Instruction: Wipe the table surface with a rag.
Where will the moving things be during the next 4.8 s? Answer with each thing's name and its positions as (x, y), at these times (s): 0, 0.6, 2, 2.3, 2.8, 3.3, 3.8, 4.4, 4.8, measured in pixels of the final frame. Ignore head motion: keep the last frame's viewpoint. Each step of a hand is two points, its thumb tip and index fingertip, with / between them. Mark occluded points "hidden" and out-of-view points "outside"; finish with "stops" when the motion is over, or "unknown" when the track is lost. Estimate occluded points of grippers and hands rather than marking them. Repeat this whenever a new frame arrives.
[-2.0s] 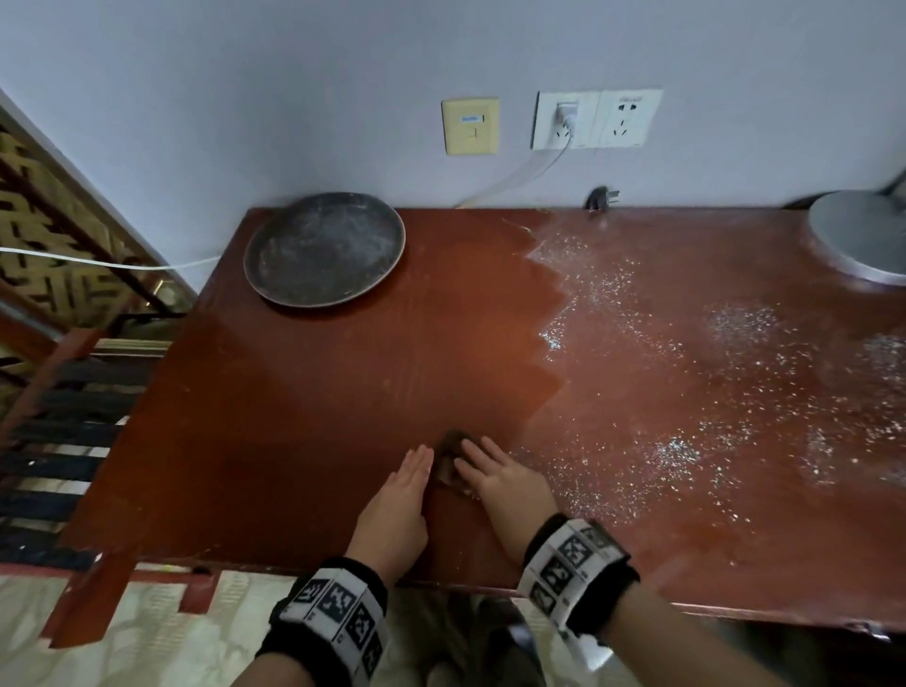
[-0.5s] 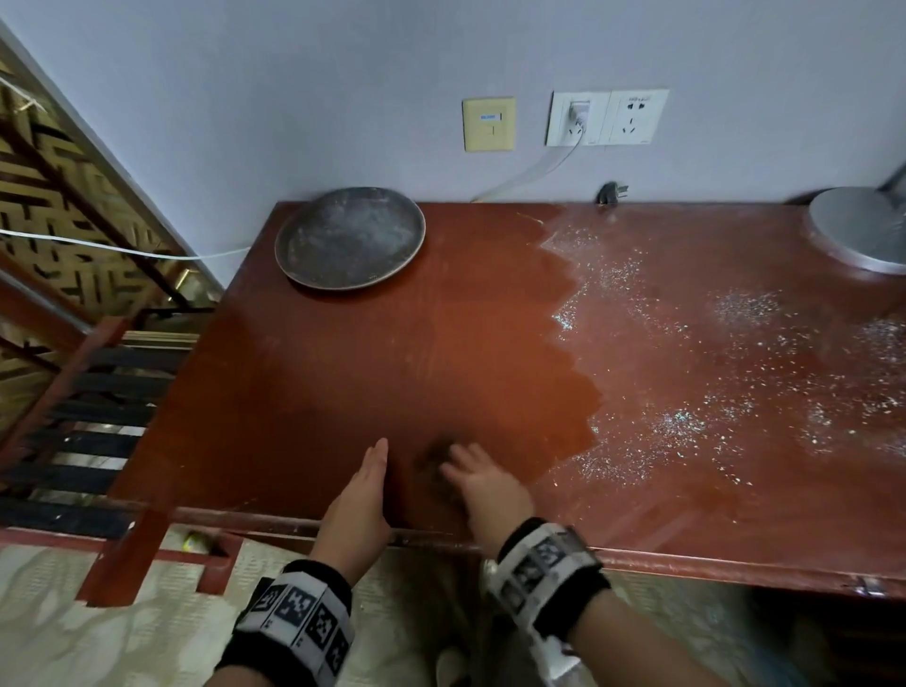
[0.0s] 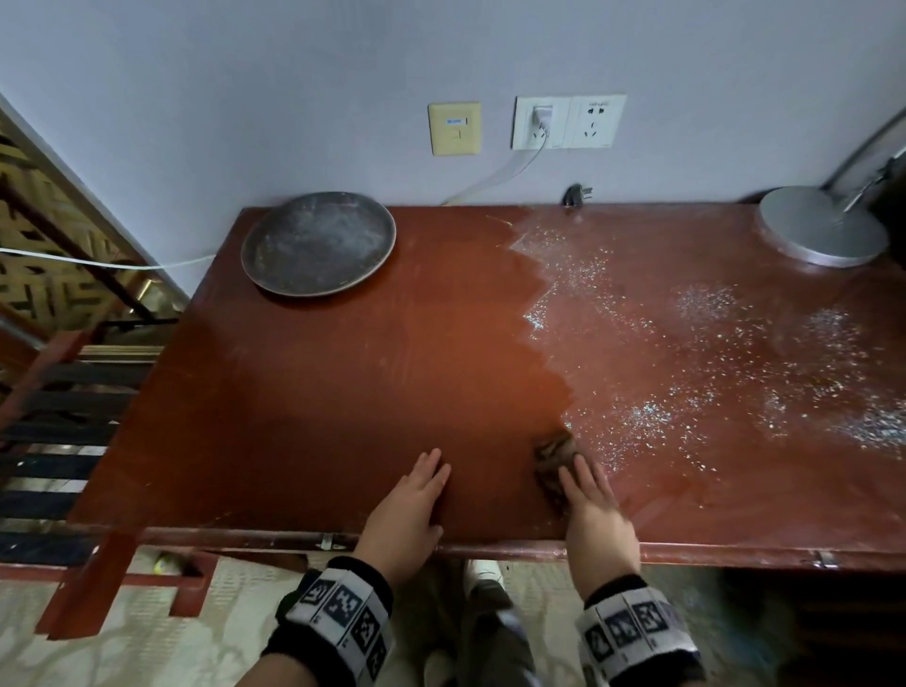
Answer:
dark brown rag: (556, 465) (510, 492) (585, 379) (555, 379) (544, 335) (538, 291) (528, 281) (500, 243) (512, 231)
left hand: (438, 512)/(449, 443) (456, 521)/(462, 449) (494, 418)/(493, 355) (501, 390)/(490, 329) (497, 360)/(484, 302) (500, 315)/(487, 266) (554, 276)/(543, 267) (500, 252)/(512, 228) (506, 240)/(529, 217)
right hand: (579, 512)/(554, 448) (559, 611)/(517, 529) (606, 410)/(578, 373) (588, 384)/(546, 377) (581, 343)/(538, 320) (572, 303)/(533, 280) (583, 281)/(570, 252) (570, 275)/(565, 230) (572, 275)/(565, 229)

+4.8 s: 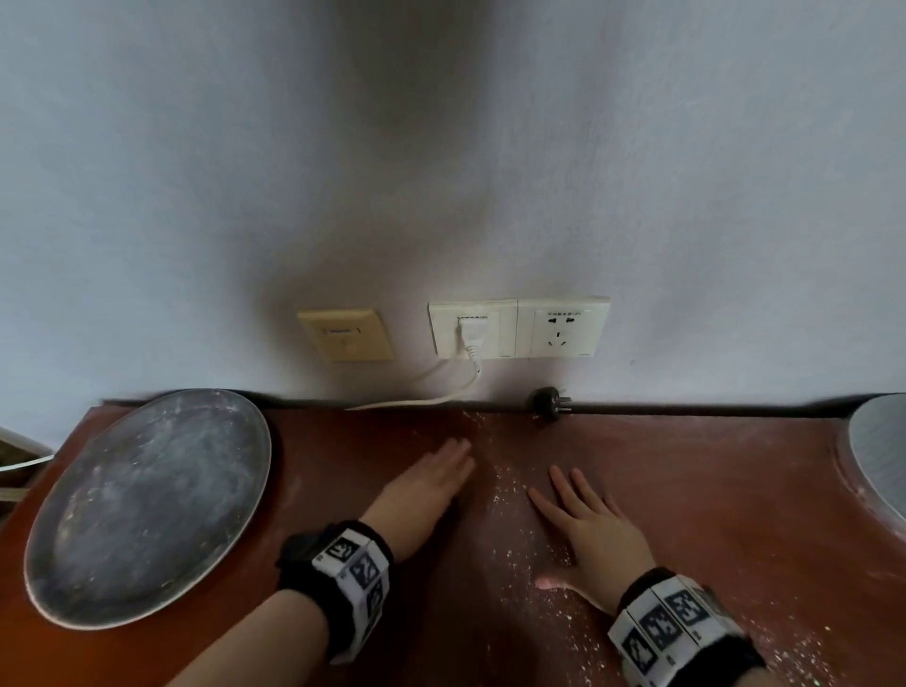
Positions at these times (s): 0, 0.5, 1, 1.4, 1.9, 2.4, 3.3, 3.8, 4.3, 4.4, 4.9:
dark brown rag: (441, 477) (468, 436) (403, 413) (481, 423) (504, 421) (532, 478) (472, 526) (481, 563) (512, 641) outside outside
left hand: (435, 486)/(472, 444) (448, 451)/(463, 395) (401, 443)/(413, 395) (474, 444)/(489, 398) (494, 435)/(515, 396) (525, 474)/(564, 440) (460, 521)/(493, 475) (461, 577)/(500, 528) outside/(532, 643) outside outside
right hand: (532, 575)/(526, 475) (530, 573)/(526, 474) (531, 573)/(526, 474) (576, 556)/(570, 464) (601, 578)/(589, 477) (601, 577)/(589, 477) (600, 578)/(589, 477) (601, 578)/(590, 478) outside/(617, 578) outside/(632, 620) outside/(631, 623)

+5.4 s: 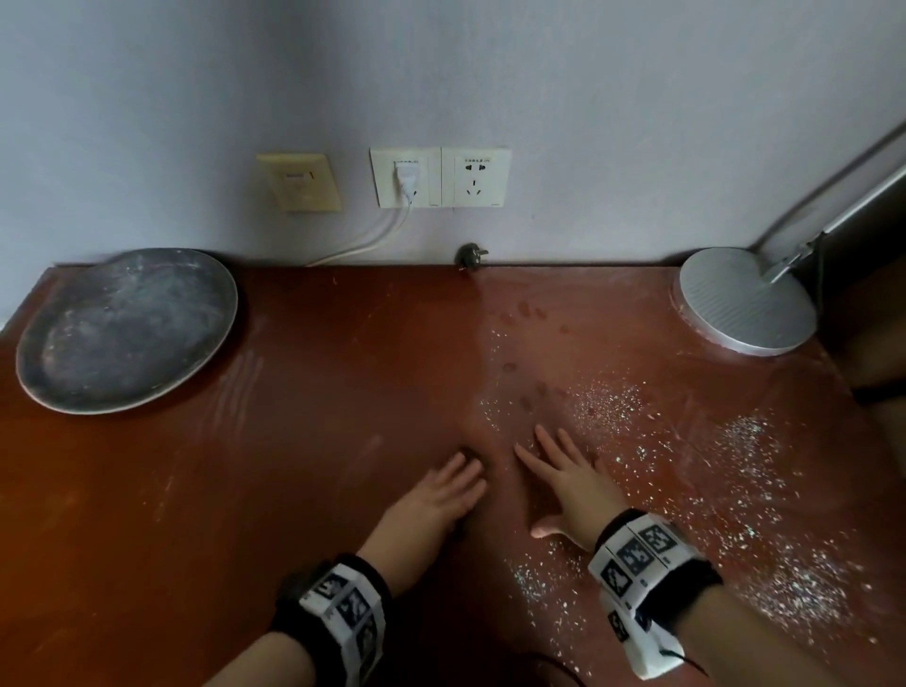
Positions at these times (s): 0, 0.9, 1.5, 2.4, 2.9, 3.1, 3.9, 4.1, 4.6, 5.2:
dark brown rag: (464, 479) (476, 601) outside outside (608, 666) (473, 686) (548, 529) (517, 552) (476, 539) (512, 388)
left hand: (452, 519)/(490, 487) (470, 623)/(498, 563) outside outside outside/(443, 686) outside/(450, 666) (444, 542)/(434, 474) (444, 529)/(434, 461) (432, 461)/(426, 400) (437, 451)/(420, 383)
right hand: (532, 530)/(515, 438) (576, 666)/(574, 561) outside/(535, 681) outside/(632, 653) outside/(609, 634) outside/(470, 646) (580, 598)/(531, 534) (564, 566)/(502, 532) (520, 558)/(473, 560) (532, 410)/(497, 369)

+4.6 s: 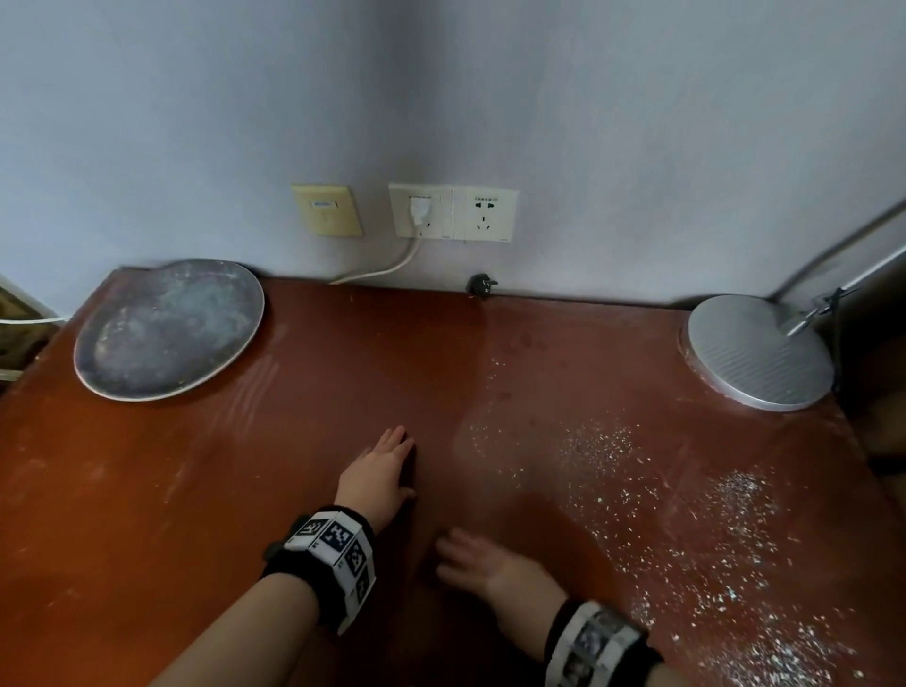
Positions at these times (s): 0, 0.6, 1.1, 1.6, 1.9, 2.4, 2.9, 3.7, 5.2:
dark brown rag: (446, 559) (501, 417) (465, 399) (467, 393) (520, 330) (480, 330) (495, 323) (500, 316) (541, 317)
left hand: (416, 478)/(417, 419) (423, 469)/(416, 402) (422, 459)/(420, 385) (451, 418)/(444, 351) (461, 395)/(450, 332) (465, 390)/(457, 330) stops
right hand: (485, 584)/(441, 580) (519, 440)/(489, 397) (489, 427)/(458, 383) (488, 409)/(457, 381) (526, 345)/(512, 314) (484, 341)/(464, 315) (508, 328)/(487, 305) (511, 325)/(494, 303) (544, 332)/(528, 304)

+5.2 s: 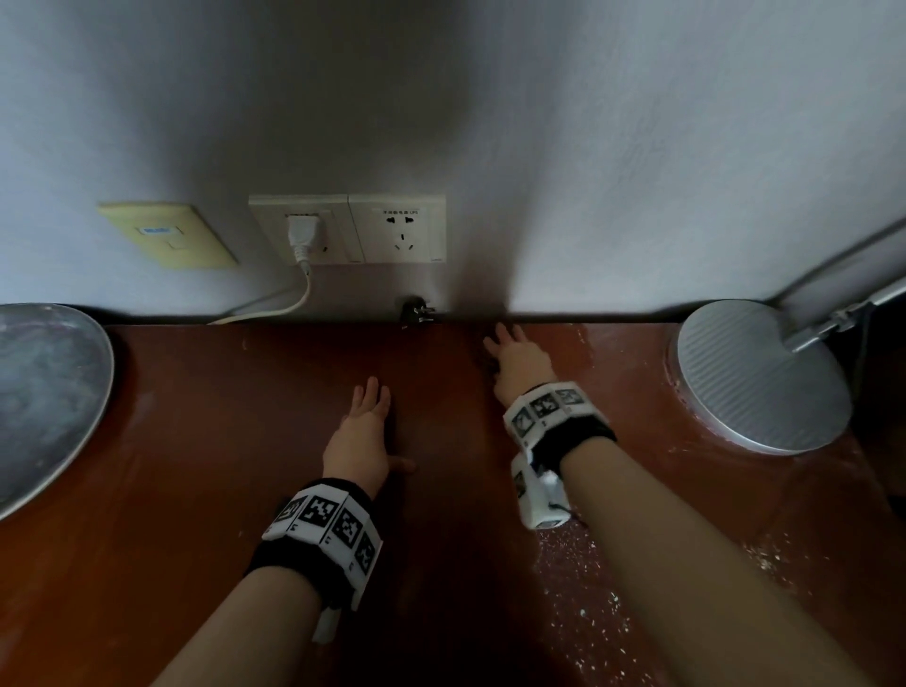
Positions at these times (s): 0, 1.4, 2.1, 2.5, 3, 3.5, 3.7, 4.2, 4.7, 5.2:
dark brown rag: (495, 348) (580, 347) (522, 414) (585, 417) (589, 463) (616, 511) (533, 583) (574, 602) outside outside
left hand: (409, 464)/(382, 377) (411, 463)/(383, 376) (441, 553)/(413, 438) (461, 604)/(441, 475) (458, 623)/(446, 502) (458, 640)/(446, 523) (462, 639)/(451, 521) outside/(467, 563) outside/(464, 680) outside
right hand: (500, 370)/(478, 331) (578, 366)/(568, 339) (521, 444)/(510, 391) (588, 447)/(576, 391) (591, 489)/(579, 435) (622, 534)/(602, 479) (569, 636)/(527, 576) (608, 629)/(557, 578) outside outside

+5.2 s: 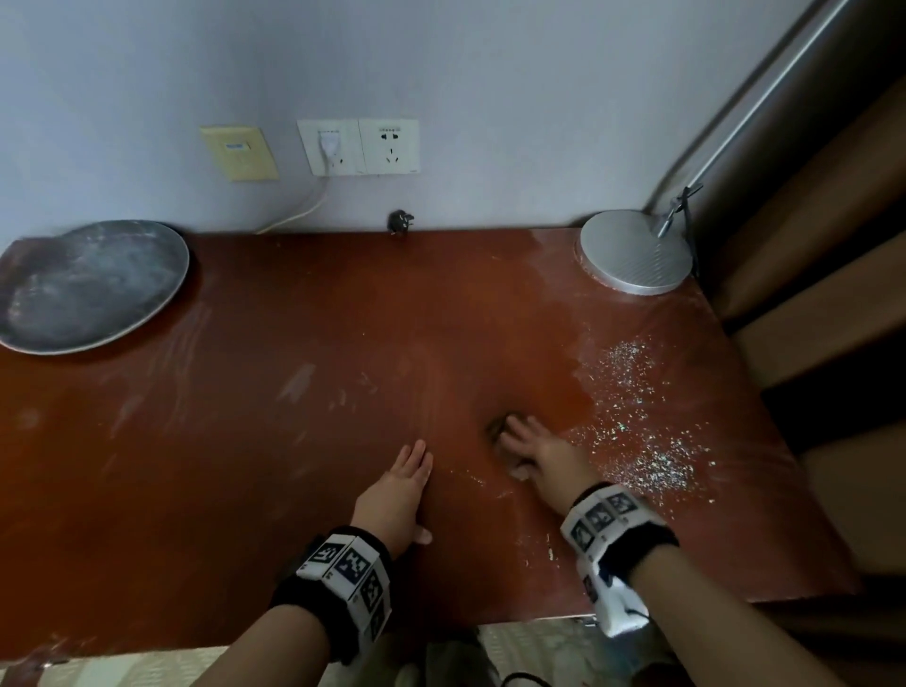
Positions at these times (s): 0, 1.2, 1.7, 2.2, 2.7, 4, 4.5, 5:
dark brown rag: (507, 441) (464, 475) (486, 513) (544, 495) (527, 513) (622, 542) (615, 493) (563, 491)
left hand: (427, 530)/(431, 440) (426, 587)/(405, 475) (422, 614)/(409, 499) (436, 635)/(444, 533) (449, 616)/(451, 506) (453, 610)/(455, 493) (503, 554)/(496, 463) (501, 502)/(508, 438)
right hand: (519, 460)/(497, 423) (484, 505)/(449, 460) (509, 539)/(471, 490) (559, 515)/(539, 469) (525, 565)/(513, 511) (620, 609)/(617, 555) (613, 536)/(600, 487) (603, 510)/(555, 481)

